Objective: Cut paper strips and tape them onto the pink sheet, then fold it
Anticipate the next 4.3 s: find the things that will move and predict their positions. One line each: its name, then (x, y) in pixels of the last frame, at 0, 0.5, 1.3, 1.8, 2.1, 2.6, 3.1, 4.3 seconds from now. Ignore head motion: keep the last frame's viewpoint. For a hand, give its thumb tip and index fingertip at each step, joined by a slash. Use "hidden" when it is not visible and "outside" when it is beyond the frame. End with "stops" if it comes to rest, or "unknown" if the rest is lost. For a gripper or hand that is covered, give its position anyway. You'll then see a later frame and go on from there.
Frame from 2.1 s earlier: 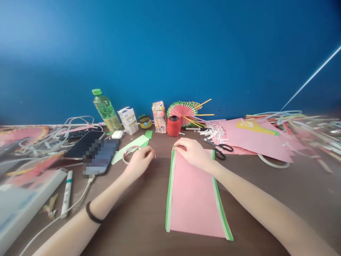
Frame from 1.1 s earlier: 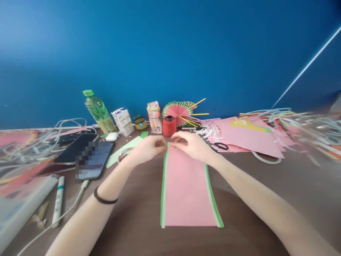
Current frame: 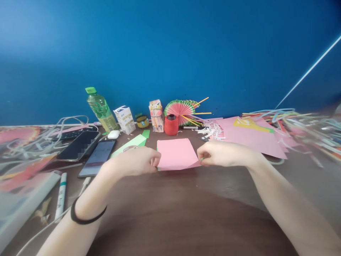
left hand: (151, 169)/(151, 169) (160, 173)/(156, 172) (161, 170)/(156, 173) (159, 175)/(155, 177) (158, 168)/(154, 169) (160, 173)/(154, 174) (156, 168)/(153, 171) (158, 173)/(155, 174)
right hand: (205, 161)/(207, 164) (204, 162)/(207, 167) (200, 170)/(203, 173) (199, 175)/(200, 176) (195, 164)/(200, 166) (199, 173)/(201, 173) (194, 167)/(200, 171) (197, 174)/(200, 174)

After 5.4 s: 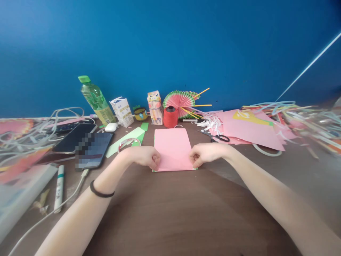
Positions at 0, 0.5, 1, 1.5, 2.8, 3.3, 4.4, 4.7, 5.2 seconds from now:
pink paper sheet with green edge strips: (173, 149) (173, 149) (173, 150) (173, 150) (173, 149) (173, 150) (173, 143) (177, 123) (178, 162)
left hand: (157, 171)/(154, 169) (156, 171)/(154, 171) (156, 172)/(154, 171) (155, 172)/(154, 171) (155, 171)/(166, 175) (152, 170)/(157, 173) (154, 152)/(155, 154) (153, 120)/(151, 121) (155, 124)/(156, 122)
right hand: (195, 169)/(197, 167) (196, 170)/(196, 168) (196, 170)/(197, 168) (196, 171)/(196, 168) (197, 169)/(183, 174) (197, 170)/(192, 172) (194, 158)/(194, 159) (201, 117)/(195, 118) (192, 123)/(190, 122)

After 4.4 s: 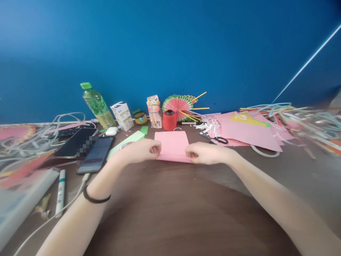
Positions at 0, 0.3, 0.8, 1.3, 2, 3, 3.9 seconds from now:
pink paper sheet with green edge strips: (173, 146) (176, 127) (177, 165) (176, 176) (176, 176) (176, 177) (176, 170)
left hand: (154, 155)/(155, 157) (153, 125)/(151, 125) (155, 127)/(156, 126) (159, 145)/(159, 145) (156, 146)/(159, 147) stops
right hand: (193, 160)/(193, 161) (198, 120)/(193, 122) (190, 126)/(188, 126) (184, 144)/(183, 144) (186, 144)/(184, 146) (188, 145)/(187, 148) (188, 143)/(187, 146)

